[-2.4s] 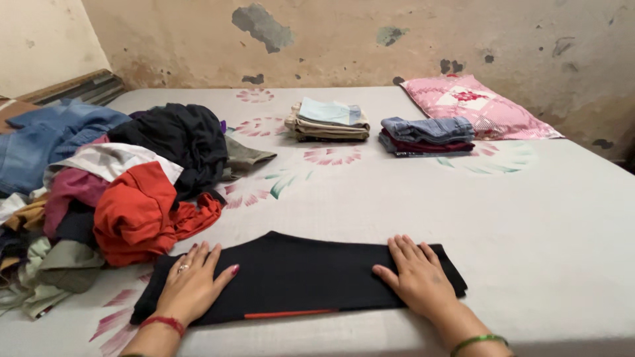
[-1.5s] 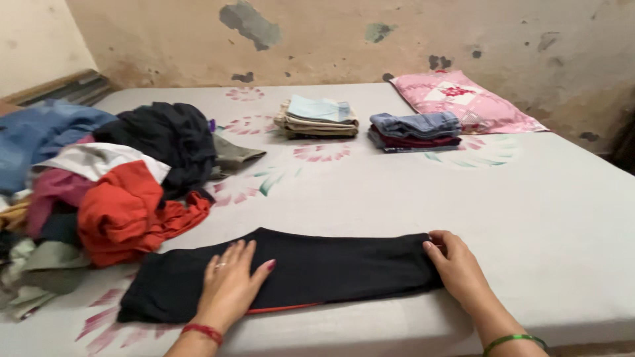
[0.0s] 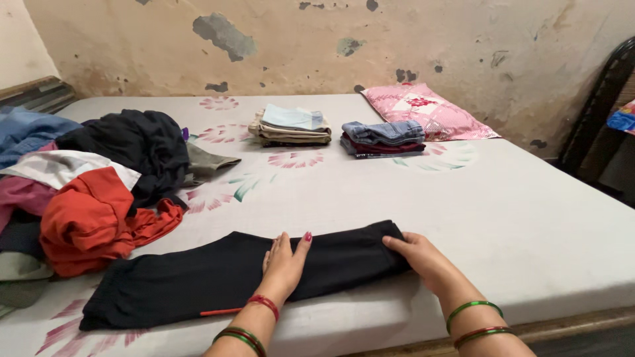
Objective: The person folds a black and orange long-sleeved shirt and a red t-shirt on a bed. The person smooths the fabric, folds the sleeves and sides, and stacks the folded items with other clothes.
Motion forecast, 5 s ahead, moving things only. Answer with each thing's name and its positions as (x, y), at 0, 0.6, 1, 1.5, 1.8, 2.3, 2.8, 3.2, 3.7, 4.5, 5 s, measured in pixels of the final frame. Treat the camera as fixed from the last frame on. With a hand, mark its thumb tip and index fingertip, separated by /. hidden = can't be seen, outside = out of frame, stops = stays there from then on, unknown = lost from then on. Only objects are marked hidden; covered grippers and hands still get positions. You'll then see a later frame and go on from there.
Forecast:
black garment with orange stripe: (253, 275) (226, 268) (193, 295) (176, 287) (174, 290) (184, 287) (170, 289) (208, 236) (342, 177) (373, 168) (365, 136)
left hand: (309, 238)/(282, 232) (233, 228)/(254, 231) (133, 253)/(158, 257) (122, 278)/(113, 250) (123, 285)/(88, 271) (125, 272)/(121, 278) (107, 301)/(126, 277) (149, 243)/(161, 217) (297, 182)/(299, 172) (339, 168)/(342, 163) (338, 113)/(333, 113)
right hand: (386, 238)/(384, 245) (229, 180)/(230, 185) (176, 230)/(179, 241) (208, 292)/(210, 268) (215, 293)/(222, 264) (244, 276)/(270, 271) (223, 286)/(232, 260) (269, 239)/(285, 203) (386, 187)/(393, 160) (347, 195)/(355, 161) (389, 104)/(376, 111)

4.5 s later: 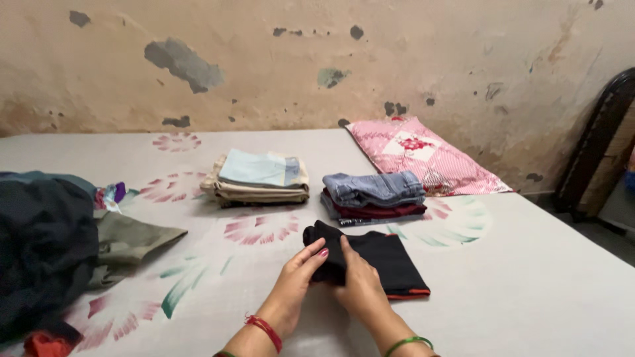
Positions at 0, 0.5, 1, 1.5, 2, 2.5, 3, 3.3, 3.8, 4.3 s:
black garment with orange stripe: (369, 260) (357, 203) (393, 140) (384, 171) (381, 185) stops
red shirt with black cuffs: (45, 346) (45, 346) (45, 346) (45, 346) (45, 346) (45, 346) (55, 349) (205, 356) outside outside
left hand: (322, 254)/(326, 240) (320, 176)/(315, 170) (316, 166)/(310, 162) (304, 197)/(299, 186) (275, 229)/(270, 213) outside/(106, 313) outside outside outside outside
right hand: (333, 285)/(344, 235) (386, 159)/(370, 164) (383, 146)/(387, 124) (344, 188)/(354, 172) (300, 221)/(309, 215) (149, 347)/(177, 323) outside outside outside outside

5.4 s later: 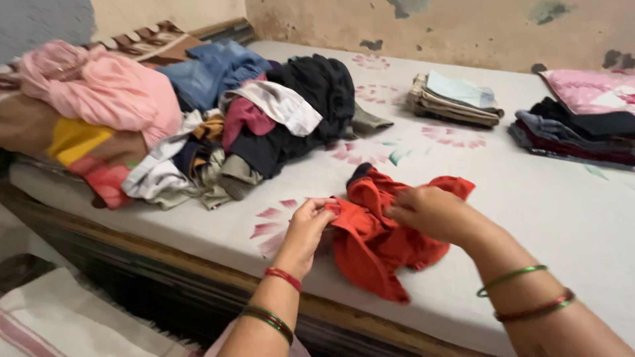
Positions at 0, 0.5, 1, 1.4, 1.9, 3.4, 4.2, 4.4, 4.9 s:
red shirt with black cuffs: (385, 233) (383, 233) (380, 219) (371, 207) (383, 222) (384, 225) (389, 218) (385, 224) (391, 224)
left hand: (332, 213)/(335, 204) (355, 194)/(361, 187) (359, 181)/(367, 176) (352, 184)/(359, 178) (367, 204)/(373, 181) (376, 191)/(380, 174) (387, 203)/(387, 173) (363, 192)/(370, 175) (384, 198)/(383, 182)
right hand: (391, 218)/(400, 217) (391, 209)/(386, 204) (441, 152)/(426, 153) (446, 164)/(442, 150) (420, 178)/(413, 177) (425, 187)/(410, 168) (420, 170)/(413, 155) (411, 179)/(409, 170) (439, 165)/(429, 153)

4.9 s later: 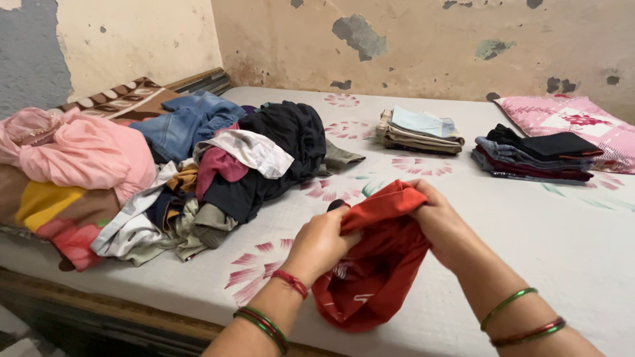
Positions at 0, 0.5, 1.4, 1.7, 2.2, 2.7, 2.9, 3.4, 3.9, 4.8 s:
red shirt with black cuffs: (373, 256) (380, 257) (381, 268) (383, 268) (387, 269) (386, 269) (383, 270) (387, 274) (390, 271) (393, 276)
left hand: (354, 236)/(353, 219) (350, 213)/(354, 196) (364, 222)/(361, 209) (368, 237)/(368, 224) (368, 225)/(365, 216) (363, 230)/(365, 212) (360, 220)/(363, 207) (379, 250)/(376, 227) (376, 232)/(376, 213) (388, 240)/(401, 237)
right hand: (403, 201)/(392, 189) (402, 221)/(396, 192) (391, 228)/(387, 205) (391, 218)/(384, 207) (402, 231)/(402, 200) (384, 232)/(383, 213) (388, 241)/(392, 201) (401, 227)/(396, 217) (401, 237)/(397, 208) (406, 232)/(395, 222)

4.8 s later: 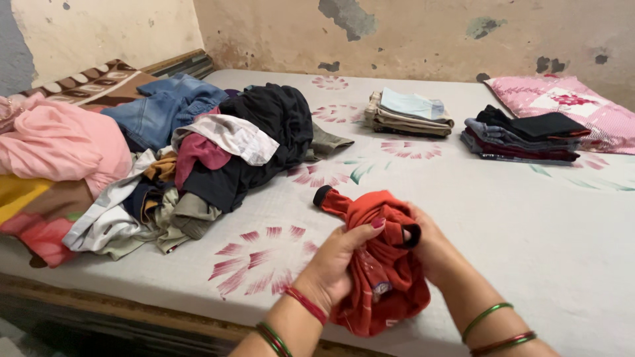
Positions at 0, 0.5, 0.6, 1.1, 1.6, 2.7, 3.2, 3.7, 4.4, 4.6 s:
red shirt with black cuffs: (380, 261) (369, 261) (365, 254) (372, 270) (377, 266) (410, 248) (401, 248) (396, 258) (394, 254) (398, 253)
left hand: (375, 225)/(388, 221) (362, 218)/(373, 217) (361, 210)/(369, 214) (354, 222)/(364, 224) (355, 220)/(365, 222) (384, 258)/(368, 237) (365, 243)/(358, 222) (379, 210)/(377, 193) (361, 206)/(368, 194) (372, 240)/(380, 212)
right hand: (394, 216)/(383, 206) (389, 216)/(383, 220) (396, 213)/(383, 212) (404, 230)/(401, 223) (450, 206)/(457, 191) (403, 204)/(407, 183) (426, 196)/(429, 190) (380, 236)/(377, 193) (396, 225)/(391, 206) (410, 205)/(394, 194)

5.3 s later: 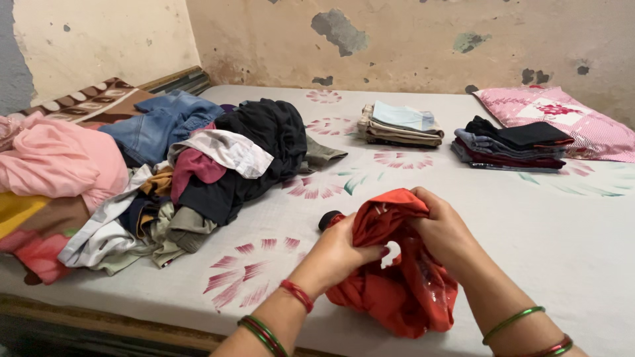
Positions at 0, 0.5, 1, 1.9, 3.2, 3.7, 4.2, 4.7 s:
red shirt with black cuffs: (397, 264) (386, 273) (388, 269) (390, 275) (389, 278) (394, 279) (402, 284) (401, 282)
left hand: (383, 246)/(382, 227) (348, 219)/(357, 207) (366, 238)/(372, 227) (365, 241)/(371, 226) (366, 240)/(369, 226) (377, 247)/(379, 240) (407, 270)/(411, 260) (387, 255)/(381, 246)
right hand: (407, 217)/(398, 199) (376, 244)/(381, 221) (396, 223)/(392, 214) (392, 240)/(397, 230) (398, 250)/(399, 224) (399, 248)/(392, 232) (410, 260)/(405, 233) (408, 257)/(401, 234)

